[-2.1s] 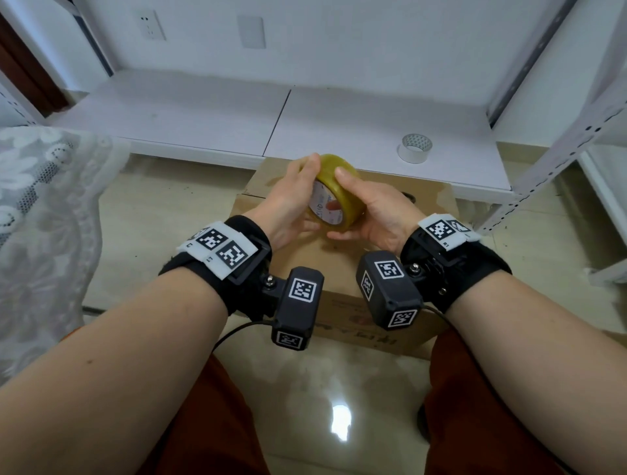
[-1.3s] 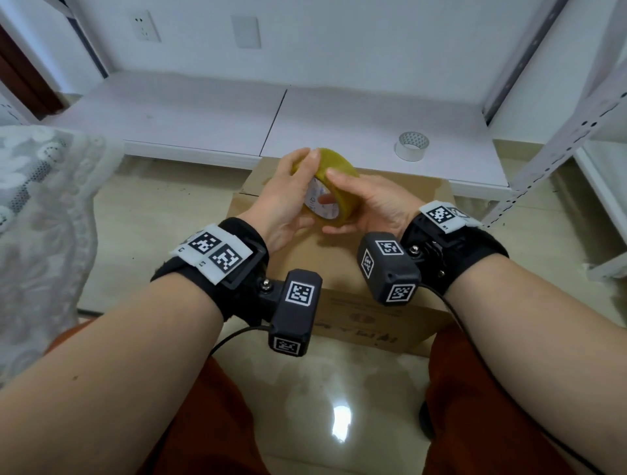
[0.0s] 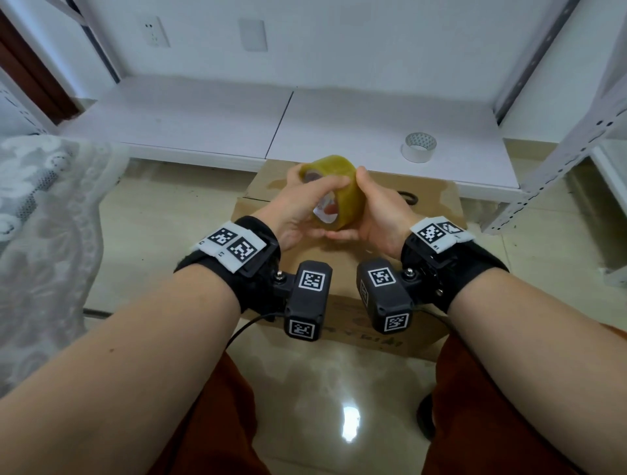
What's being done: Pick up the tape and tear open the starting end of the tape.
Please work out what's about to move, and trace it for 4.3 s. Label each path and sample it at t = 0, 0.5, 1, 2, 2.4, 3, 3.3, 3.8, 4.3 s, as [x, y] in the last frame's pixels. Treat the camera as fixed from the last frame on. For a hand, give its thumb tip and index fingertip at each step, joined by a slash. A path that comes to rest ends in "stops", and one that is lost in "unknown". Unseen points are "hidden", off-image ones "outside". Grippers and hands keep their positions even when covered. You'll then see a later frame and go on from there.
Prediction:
yellowish packing tape roll: [334, 192] [334, 199] [326, 189] [322, 189] [321, 187] [322, 193] [326, 191] [319, 192] [320, 187]
left hand: [350, 182]/[320, 170] [358, 187]/[327, 184] [324, 166]/[317, 156] [330, 171]/[312, 145] [339, 184]/[311, 162] [328, 169]/[317, 160] [349, 196]/[325, 153] [320, 165]/[320, 187] [332, 171]/[320, 190]
right hand: [356, 168]/[333, 185] [345, 164]/[329, 190] [334, 170]/[320, 186] [331, 171]/[314, 189] [337, 166]/[317, 189] [335, 167]/[321, 190] [345, 162]/[325, 189] [325, 179]/[318, 183] [335, 169]/[321, 174]

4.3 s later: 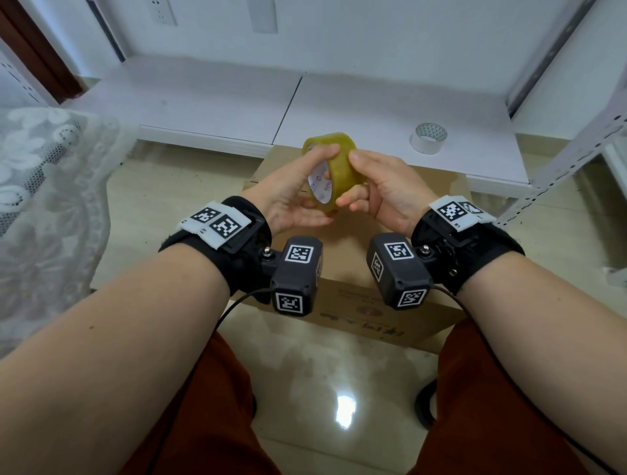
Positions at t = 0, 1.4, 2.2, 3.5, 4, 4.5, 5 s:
yellowish packing tape roll: [332, 171] [336, 170] [339, 170] [334, 163] [349, 177] [361, 186] [353, 167]
left hand: [345, 155]/[331, 175] [348, 153]/[336, 166] [357, 186]/[335, 166] [329, 137]/[330, 164] [360, 173]/[351, 175] [366, 168]/[361, 188] [351, 154]/[351, 172]
right hand: [348, 153]/[333, 158] [348, 145]/[328, 166] [362, 144]/[338, 170] [350, 151]/[349, 166] [370, 138]/[351, 158] [384, 146]/[360, 174] [355, 149]/[347, 153]

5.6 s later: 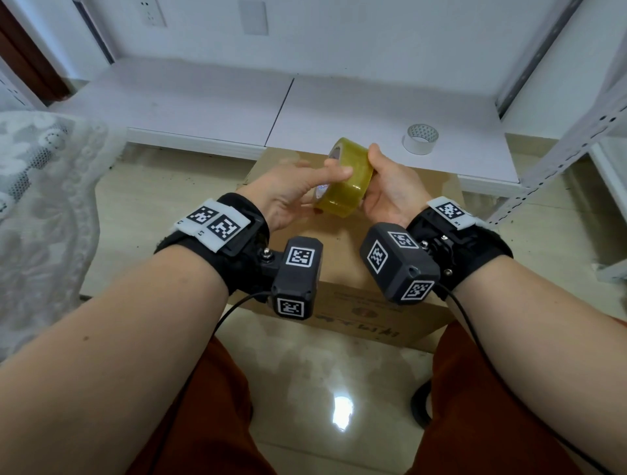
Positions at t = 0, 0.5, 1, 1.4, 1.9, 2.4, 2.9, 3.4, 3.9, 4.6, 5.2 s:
yellowish packing tape roll: [344, 177] [347, 183] [350, 179] [348, 176] [342, 172] [339, 191] [335, 184] [327, 176] [343, 180] [330, 171] [321, 165]
left hand: [350, 179]/[322, 168] [356, 207]/[334, 161] [357, 169]/[352, 180] [346, 147]/[346, 176] [332, 133]/[341, 178] [347, 159]/[344, 187] [327, 150]/[334, 190] [315, 143]/[335, 180] [344, 150]/[336, 172] [324, 134]/[330, 167] [295, 138]/[331, 177]
right hand: [375, 146]/[342, 157] [339, 158]/[324, 165] [342, 161]/[323, 165] [340, 161]/[322, 159] [331, 193]/[317, 165] [314, 179]/[314, 191] [327, 161]/[313, 179] [315, 189]/[315, 196] [350, 140]/[321, 168] [319, 173]/[316, 175] [323, 190]/[320, 172]

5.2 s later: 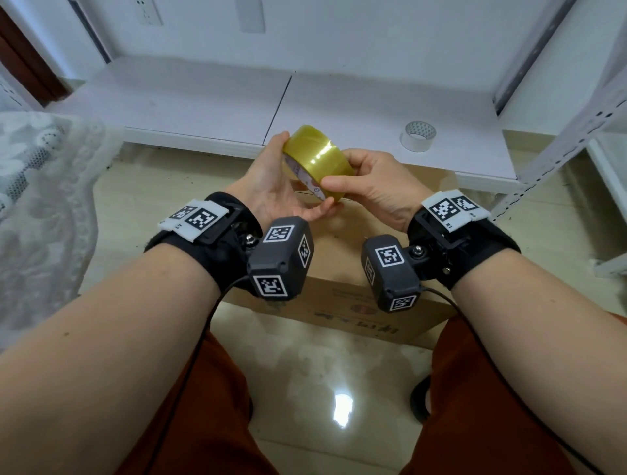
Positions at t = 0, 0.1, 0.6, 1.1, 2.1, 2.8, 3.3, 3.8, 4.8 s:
yellowish packing tape roll: [318, 163] [318, 163] [321, 163] [324, 149] [323, 145] [336, 136] [334, 138] [338, 138] [332, 146]
left hand: [292, 137]/[328, 175] [293, 138]/[331, 176] [310, 126]/[319, 165] [309, 113]/[319, 150] [310, 108]/[316, 141] [331, 117]/[334, 141] [325, 117]/[329, 144] [333, 121]/[343, 143] [319, 118]/[331, 154]
right hand: [320, 188]/[318, 170] [320, 184]/[318, 171] [320, 184]/[317, 169] [324, 180]/[314, 152] [306, 180]/[309, 161] [327, 161]/[319, 149] [325, 161]/[320, 152] [329, 169]/[327, 152] [336, 150]/[320, 155]

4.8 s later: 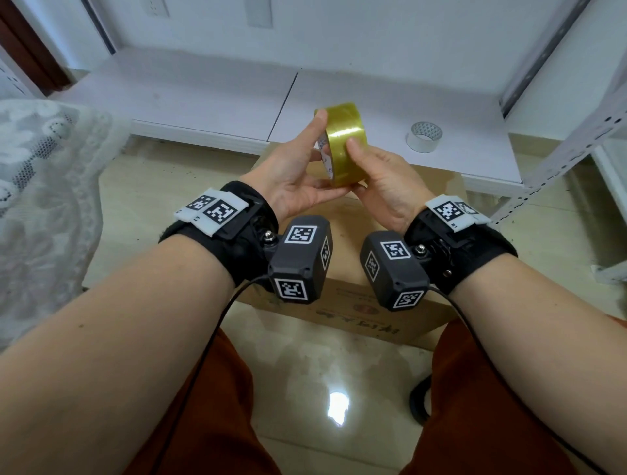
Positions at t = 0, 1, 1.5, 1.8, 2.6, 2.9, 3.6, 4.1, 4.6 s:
yellowish packing tape roll: [342, 144] [342, 147] [344, 148] [343, 149] [343, 146] [344, 144] [342, 146] [332, 174] [332, 192]
left hand: [330, 115]/[340, 151] [328, 116]/[338, 151] [330, 120]/[338, 152] [332, 121]/[340, 149] [329, 117]/[342, 150] [330, 117]/[343, 149] [328, 119]/[342, 153] [315, 156]/[307, 125] [346, 198]/[322, 184]
right hand: [346, 147]/[329, 153] [352, 150]/[331, 154] [356, 156]/[331, 152] [354, 166]/[328, 155] [357, 158]/[330, 151] [356, 175]/[328, 154] [354, 173]/[329, 157] [342, 188]/[331, 167] [352, 168]/[363, 130]

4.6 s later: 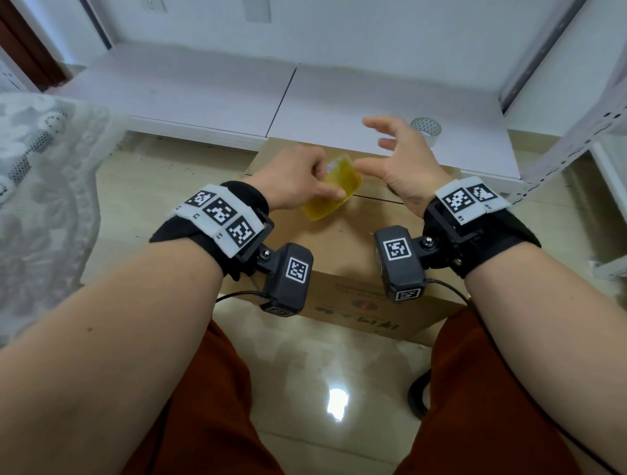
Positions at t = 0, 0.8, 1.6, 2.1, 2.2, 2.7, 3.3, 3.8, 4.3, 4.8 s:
yellowish packing tape roll: [331, 187] [337, 170] [335, 178] [335, 177] [336, 178] [334, 177] [329, 189] [335, 187] [338, 179] [343, 172]
left hand: [345, 193]/[321, 179] [360, 164]/[335, 157] [357, 168]/[335, 161] [360, 167]/[336, 161] [360, 168]/[337, 161] [358, 167]/[336, 161] [340, 153]/[353, 171] [353, 172]/[361, 175] [361, 175]/[367, 173] [363, 169]/[361, 162]
right hand: [351, 164]/[362, 125] [353, 148]/[353, 140] [353, 157]/[349, 161] [350, 149]/[350, 156] [353, 150]/[351, 159] [356, 146]/[358, 147] [355, 139]/[355, 151] [348, 151]/[352, 154] [345, 147]/[349, 153] [352, 143]/[361, 145]

